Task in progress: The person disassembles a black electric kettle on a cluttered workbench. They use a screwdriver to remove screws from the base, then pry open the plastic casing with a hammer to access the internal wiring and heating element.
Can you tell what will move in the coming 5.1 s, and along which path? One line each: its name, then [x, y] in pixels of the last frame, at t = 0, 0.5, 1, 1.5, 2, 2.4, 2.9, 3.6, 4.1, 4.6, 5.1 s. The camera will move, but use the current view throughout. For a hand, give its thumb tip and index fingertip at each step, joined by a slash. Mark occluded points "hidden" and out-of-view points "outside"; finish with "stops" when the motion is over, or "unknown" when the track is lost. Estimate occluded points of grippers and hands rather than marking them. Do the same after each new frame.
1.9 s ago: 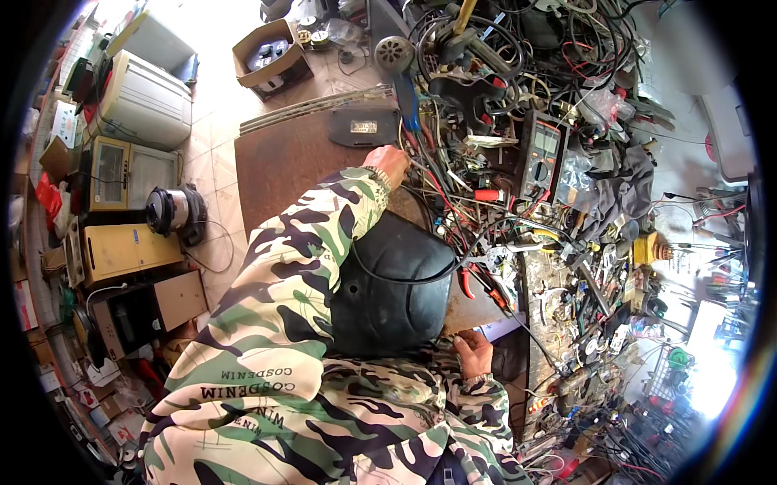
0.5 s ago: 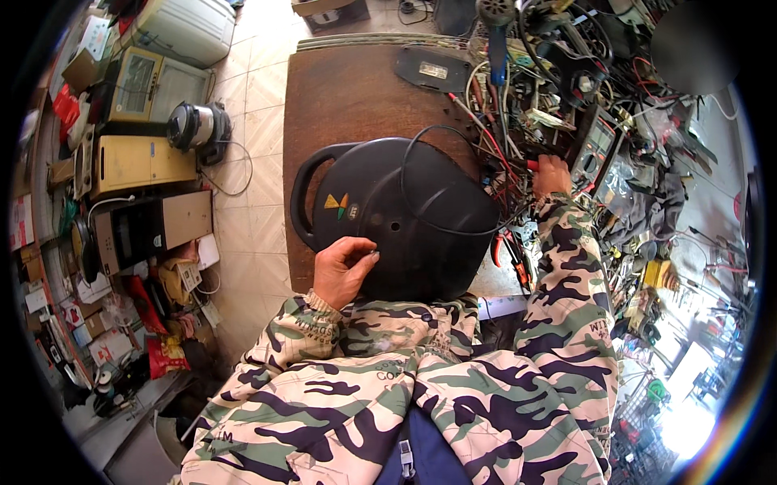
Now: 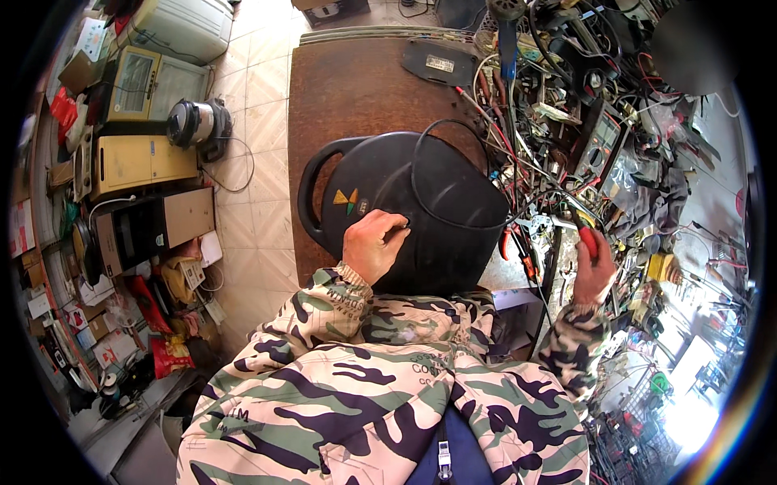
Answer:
red-handled screwdriver: [585, 235] [547, 277] [470, 274] [440, 257] [420, 252] [412, 248] stops
right hand: [583, 242]/[593, 229] [542, 284]/[553, 271] [476, 289]/[487, 268] [450, 271]/[456, 251] [435, 268]/[435, 251] [429, 264]/[429, 248] [431, 265]/[430, 249] [429, 260]/[428, 242] stops

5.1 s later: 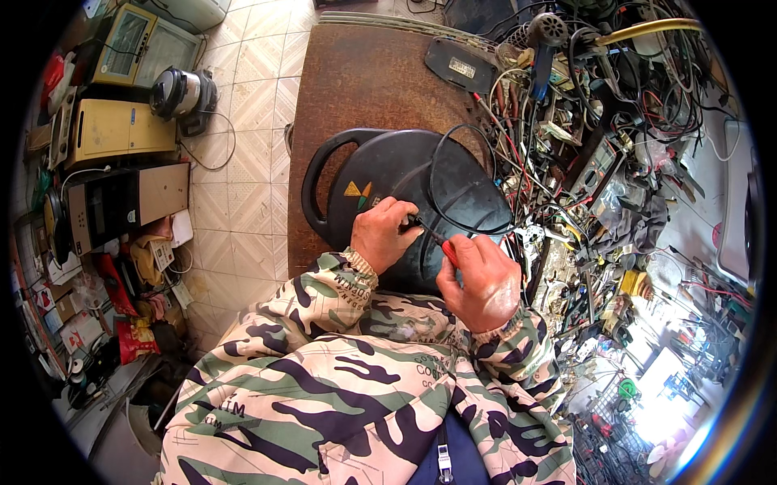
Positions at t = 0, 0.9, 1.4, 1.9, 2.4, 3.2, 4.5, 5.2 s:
red-handled screwdriver: [446, 246] [439, 242] [434, 242] [426, 237] [436, 244] [439, 236] [452, 247] [456, 251]
left hand: [417, 230]/[413, 212] [416, 229]/[414, 213] [415, 228]/[414, 211] [413, 227]/[414, 212] [329, 175]/[315, 159] [321, 165]/[332, 170] [329, 161]/[346, 187] [327, 162]/[346, 187]
right hand: [451, 259]/[454, 242] [444, 257]/[449, 244] [436, 262]/[444, 253] [428, 260]/[449, 254] [425, 254]/[449, 251] [459, 252]/[461, 245] [465, 268]/[458, 245] [451, 253]/[458, 266]

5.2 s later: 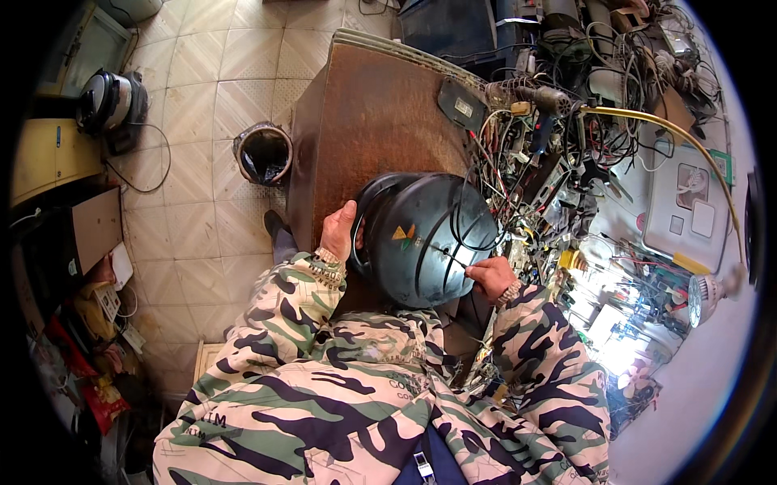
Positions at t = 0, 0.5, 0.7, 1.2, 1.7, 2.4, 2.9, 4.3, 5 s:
black round electric cooker: [425, 239] [425, 241] [429, 241] [425, 239] [425, 240] [409, 237] stops
red-handled screwdriver: [466, 268] [461, 268] [464, 267] [457, 263] [459, 264] [516, 197] hidden [526, 217] [526, 217]
left hand: [347, 200]/[361, 222] [346, 204]/[359, 225] [352, 201]/[363, 223] [342, 200]/[356, 222] [341, 201]/[355, 222] [313, 193]/[334, 216] [313, 193]/[338, 211] [327, 189]/[345, 209] [330, 190]/[349, 211]
right hand: [466, 270]/[467, 278] [465, 270]/[464, 264] [467, 272]/[469, 264] [462, 267]/[462, 262] [465, 269]/[464, 266] [516, 198]/[520, 195] [469, 164]/[469, 163] [448, 241]/[459, 240] [436, 251]/[445, 251]

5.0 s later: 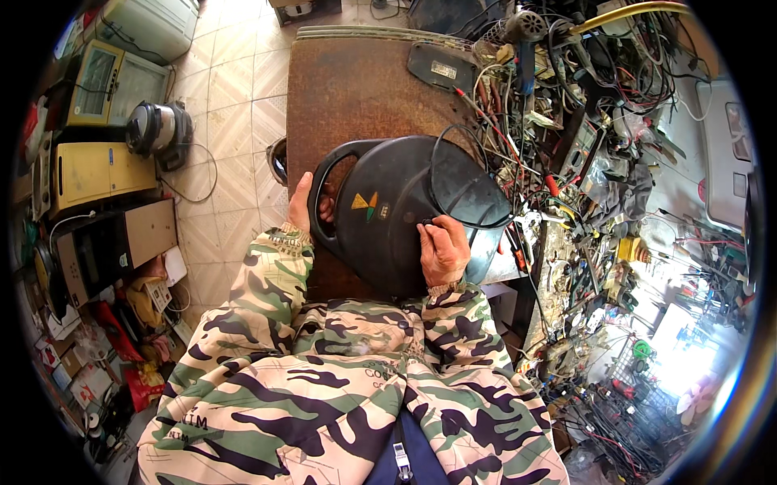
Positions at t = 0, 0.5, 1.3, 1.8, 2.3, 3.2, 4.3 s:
black round electric cooker: [408, 216] [406, 215] [410, 210] [407, 212] [398, 207] [436, 243] [408, 213]
left hand: [304, 171]/[329, 191] [303, 173]/[329, 191] [301, 176]/[325, 194] [298, 177]/[315, 184] [305, 221]/[306, 203] [327, 294]/[327, 276] [287, 225]/[295, 189]
right hand: [422, 227]/[430, 226] [436, 201]/[449, 181] [365, 200]/[373, 177] [419, 262]/[428, 258] [478, 259]/[464, 262] [526, 253]/[500, 244] [483, 273]/[494, 257]

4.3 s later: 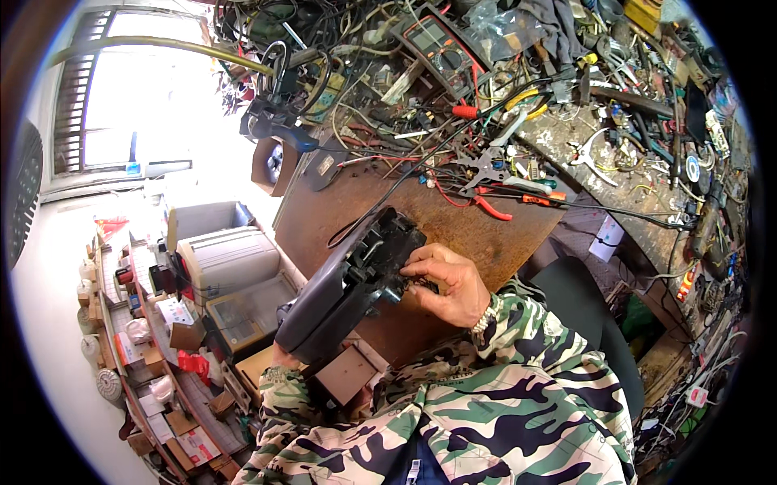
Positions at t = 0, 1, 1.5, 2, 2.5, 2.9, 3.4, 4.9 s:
black round electric cooker: [350, 286] [351, 296] [362, 296] [382, 275] [385, 270] stops
left hand: [317, 334]/[311, 313] [296, 320]/[303, 311] [306, 324]/[300, 305] [310, 291]/[318, 273] [317, 278]/[324, 263] [320, 290]/[320, 282] [334, 302]/[335, 295] [334, 291]/[338, 279]
right hand: [417, 289]/[408, 271] [416, 289]/[388, 215] [440, 316]/[439, 241] [453, 239]/[467, 246] [457, 236]/[471, 254] [473, 242]/[483, 251] [483, 241]/[482, 247] [455, 301]/[472, 294]

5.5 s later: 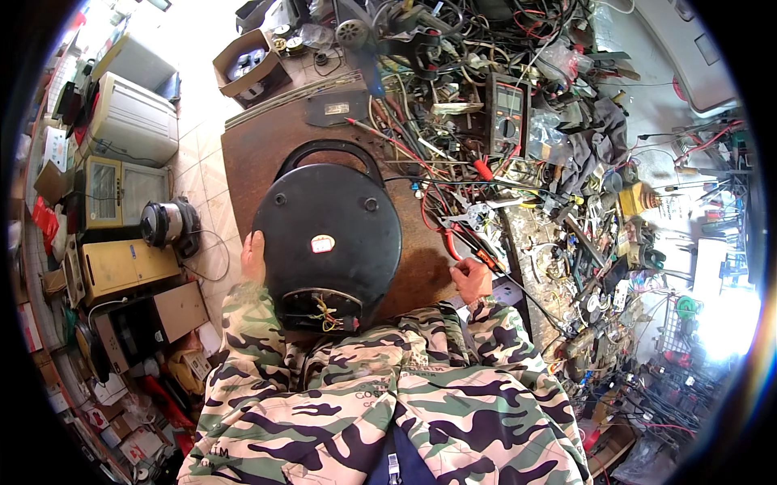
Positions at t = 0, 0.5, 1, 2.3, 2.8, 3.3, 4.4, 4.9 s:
black round electric cooker: [325, 242] [322, 243] [321, 242] [315, 240] [299, 238] [291, 244] [296, 254] [296, 254]
red-handled screwdriver: [486, 172] [486, 172] [492, 200] [392, 201] [392, 197] [376, 205] [359, 210] [358, 206]
left hand: [256, 233]/[264, 228] [252, 234]/[262, 232] [255, 236]/[264, 232] [271, 234]/[270, 228] [282, 236]/[272, 231] [270, 238]/[262, 231] [256, 302]/[271, 304] [243, 296]/[245, 290]
right hand: [451, 269]/[455, 269] [481, 192]/[493, 183] [491, 198]/[491, 186] [394, 203]/[415, 200] [404, 204]/[413, 200] [375, 204]/[399, 207] [353, 219]/[353, 189] [364, 209]/[369, 194]

